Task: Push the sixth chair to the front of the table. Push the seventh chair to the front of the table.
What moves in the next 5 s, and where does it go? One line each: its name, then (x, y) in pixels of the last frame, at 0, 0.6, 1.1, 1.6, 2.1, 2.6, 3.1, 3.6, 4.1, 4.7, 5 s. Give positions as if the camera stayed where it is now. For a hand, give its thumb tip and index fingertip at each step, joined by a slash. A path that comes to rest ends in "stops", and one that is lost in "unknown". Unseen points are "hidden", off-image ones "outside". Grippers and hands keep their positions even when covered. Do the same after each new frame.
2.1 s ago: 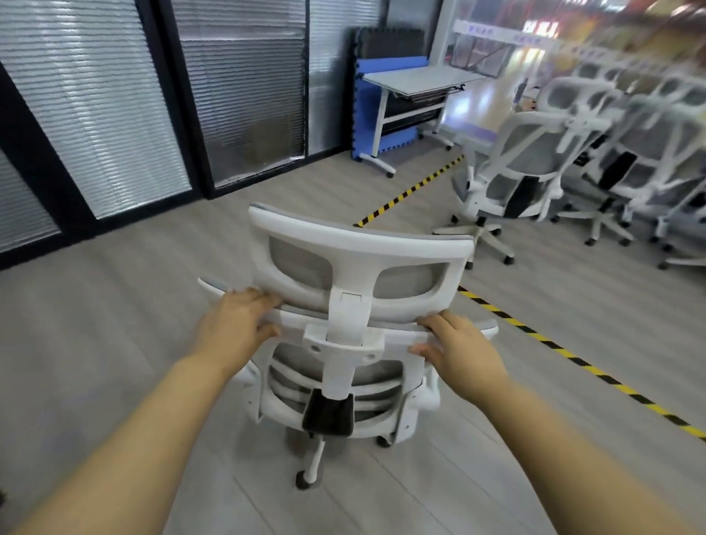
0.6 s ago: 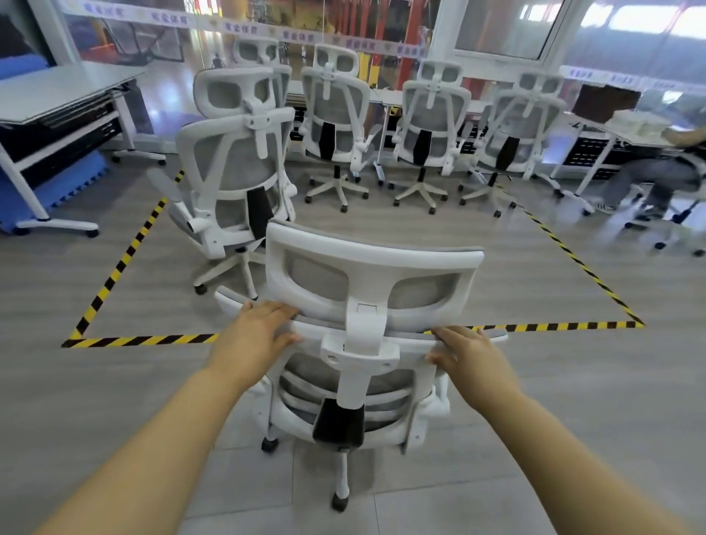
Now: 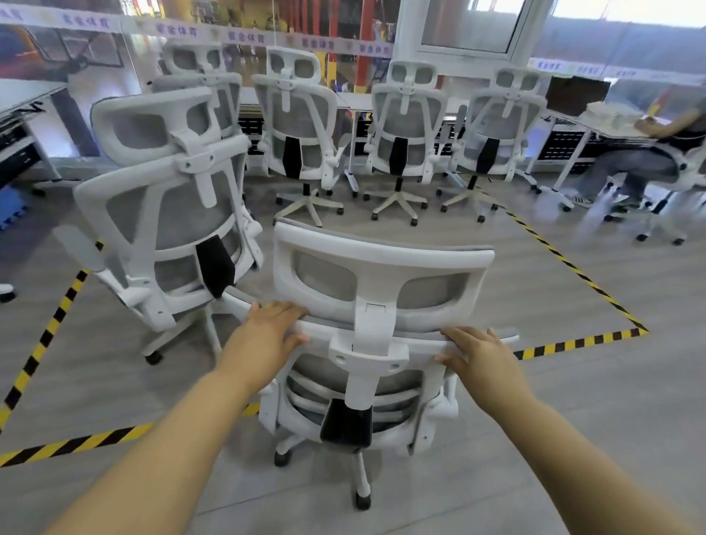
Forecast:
white mesh office chair: (362, 370) (354, 282) (346, 245) (330, 232) (315, 227) (307, 225) (307, 225) (307, 225) hidden hidden hidden
left hand: (307, 330)/(307, 307) (314, 212)/(314, 198) (312, 175)/(313, 165) (296, 162)/(297, 154) (282, 161)/(282, 150) (273, 196)/(267, 194) (190, 247)/(180, 250) outside unknown
right hand: (437, 352)/(440, 330) (400, 229)/(402, 222) (383, 187)/(387, 183) (361, 173)/(367, 171) (345, 172)/(351, 166) (344, 185)/(351, 182) (286, 221)/(296, 217) outside unknown

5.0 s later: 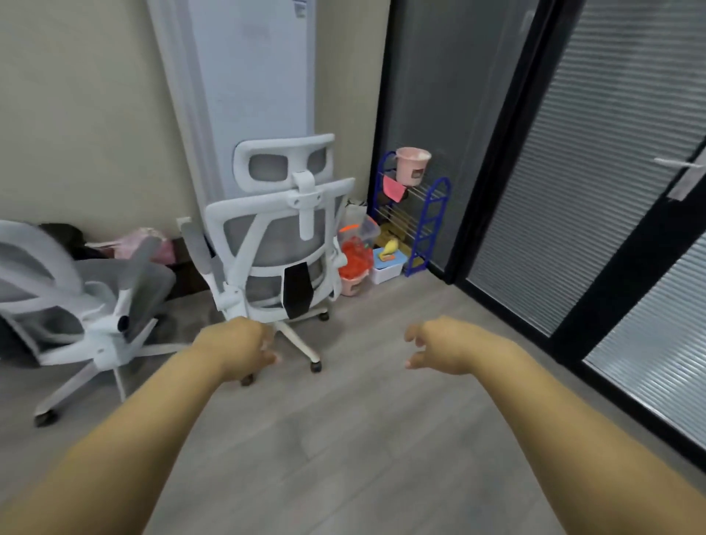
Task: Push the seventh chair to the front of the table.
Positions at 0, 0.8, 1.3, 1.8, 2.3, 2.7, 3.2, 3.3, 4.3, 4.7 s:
white mesh office chair: (281, 254) (281, 254) (291, 258) (294, 276) (287, 317) (274, 348) (253, 417) (243, 444) outside hidden
left hand: (280, 354)/(268, 349) (274, 207)/(267, 202) (275, 201)/(261, 197) (270, 216)/(255, 208) (265, 270)/(248, 260) (301, 305)/(268, 317) (330, 397)/(301, 416) (324, 432)/(295, 453) unknown
right hand: (402, 361)/(405, 333) (343, 210)/(345, 207) (327, 192)/(321, 183) (333, 202)/(326, 194) (339, 236)/(328, 228) (335, 251)/(320, 245) (308, 290)/(288, 284) (298, 307)/(276, 302) unknown

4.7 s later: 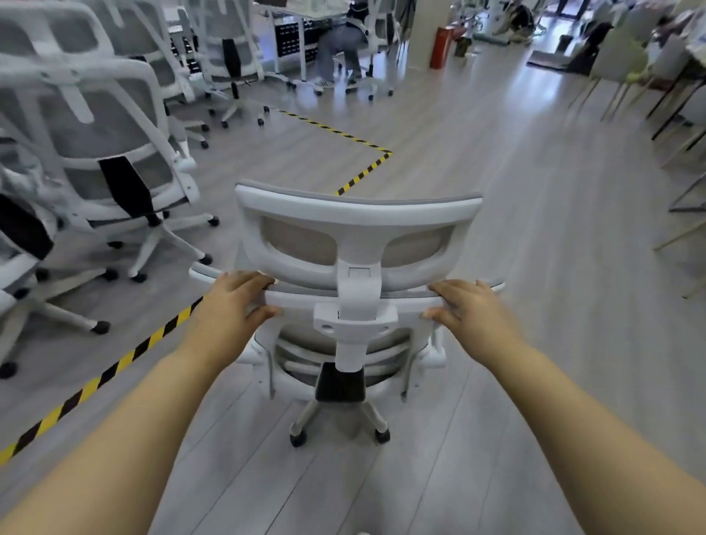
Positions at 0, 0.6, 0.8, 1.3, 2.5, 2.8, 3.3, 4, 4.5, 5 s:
white mesh office chair: (351, 333) (309, 197) (297, 169) (290, 122) (246, 72) (237, 67) (227, 60) (221, 66) (221, 66) hidden
left hand: (276, 306)/(271, 280) (257, 177)/(250, 163) (251, 148)/(245, 137) (253, 102)/(247, 93) (216, 55)/(211, 49) (206, 50)/(202, 44) (197, 45)/(192, 39) (200, 35)/(193, 32) (241, 52)/(237, 55) (343, 82)/(346, 82)
right hand: (426, 307)/(428, 284) (355, 169)/(356, 160) (339, 144)/(341, 137) (322, 99)/(323, 95) (269, 52)/(272, 51) (259, 48)/(262, 47) (247, 40)/(249, 40) (246, 32)/(252, 30) (285, 60)/(296, 62) (378, 98)/(396, 102)

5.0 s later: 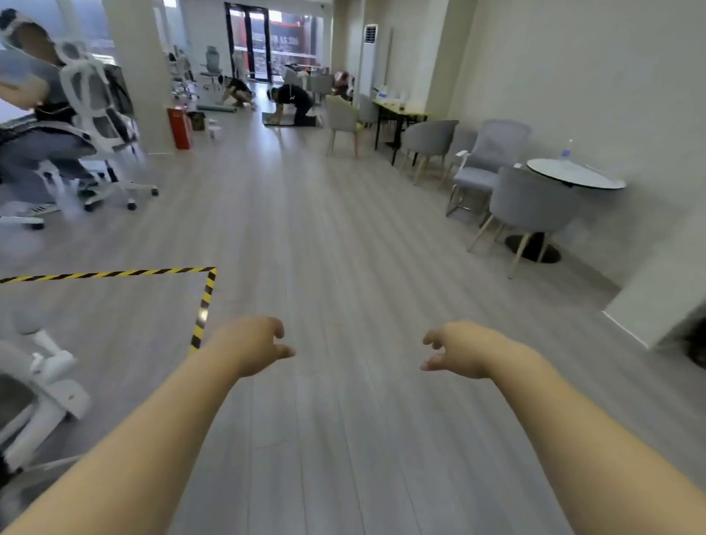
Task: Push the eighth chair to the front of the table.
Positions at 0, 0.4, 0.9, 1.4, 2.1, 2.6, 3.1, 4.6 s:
left hand: (297, 345)/(282, 329) (549, 362)/(526, 342) outside outside outside outside outside outside
right hand: (416, 363)/(421, 338) (705, 445)/(702, 419) outside outside outside outside outside outside

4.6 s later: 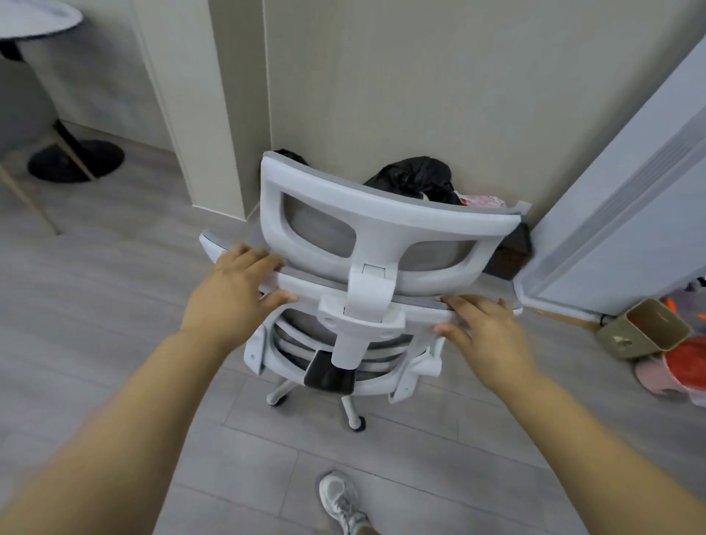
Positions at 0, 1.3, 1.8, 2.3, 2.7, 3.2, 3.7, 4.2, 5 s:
white mesh office chair: (353, 331) outside outside hidden hidden hidden hidden hidden hidden
right hand: (432, 320)/(442, 303) outside unknown

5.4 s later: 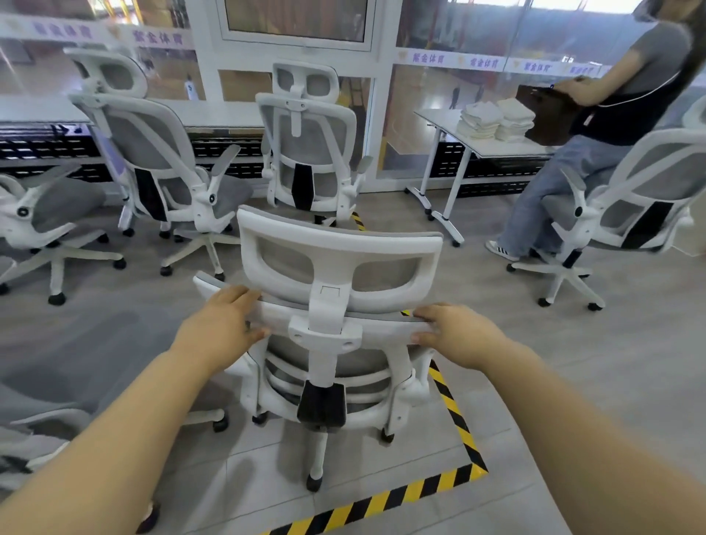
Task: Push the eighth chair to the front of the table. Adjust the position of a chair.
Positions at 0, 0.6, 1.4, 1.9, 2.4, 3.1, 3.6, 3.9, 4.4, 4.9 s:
white mesh office chair: (307, 154) (307, 154) (307, 154) (307, 154) (307, 154) (307, 154) (307, 154) (309, 157) (303, 169) (316, 173)
left hand: (269, 324)/(261, 292) (474, 442)/(442, 424) (562, 254)/(535, 243) (526, 218)/(504, 216) (458, 193)/(441, 194) (377, 152)/(365, 154) (333, 129)/(324, 132) (300, 111)/(292, 111) (279, 103)/(280, 94) (302, 111)/(300, 103)
right hand: (411, 331)/(411, 312) (626, 418)/(601, 387) (645, 253)/(628, 241) (588, 205)/(573, 199) (505, 174)/(493, 171) (414, 141)/(405, 140) (365, 111)/(357, 109) (331, 99)/(325, 94) (326, 109)/(318, 100) (350, 114)/(345, 107)

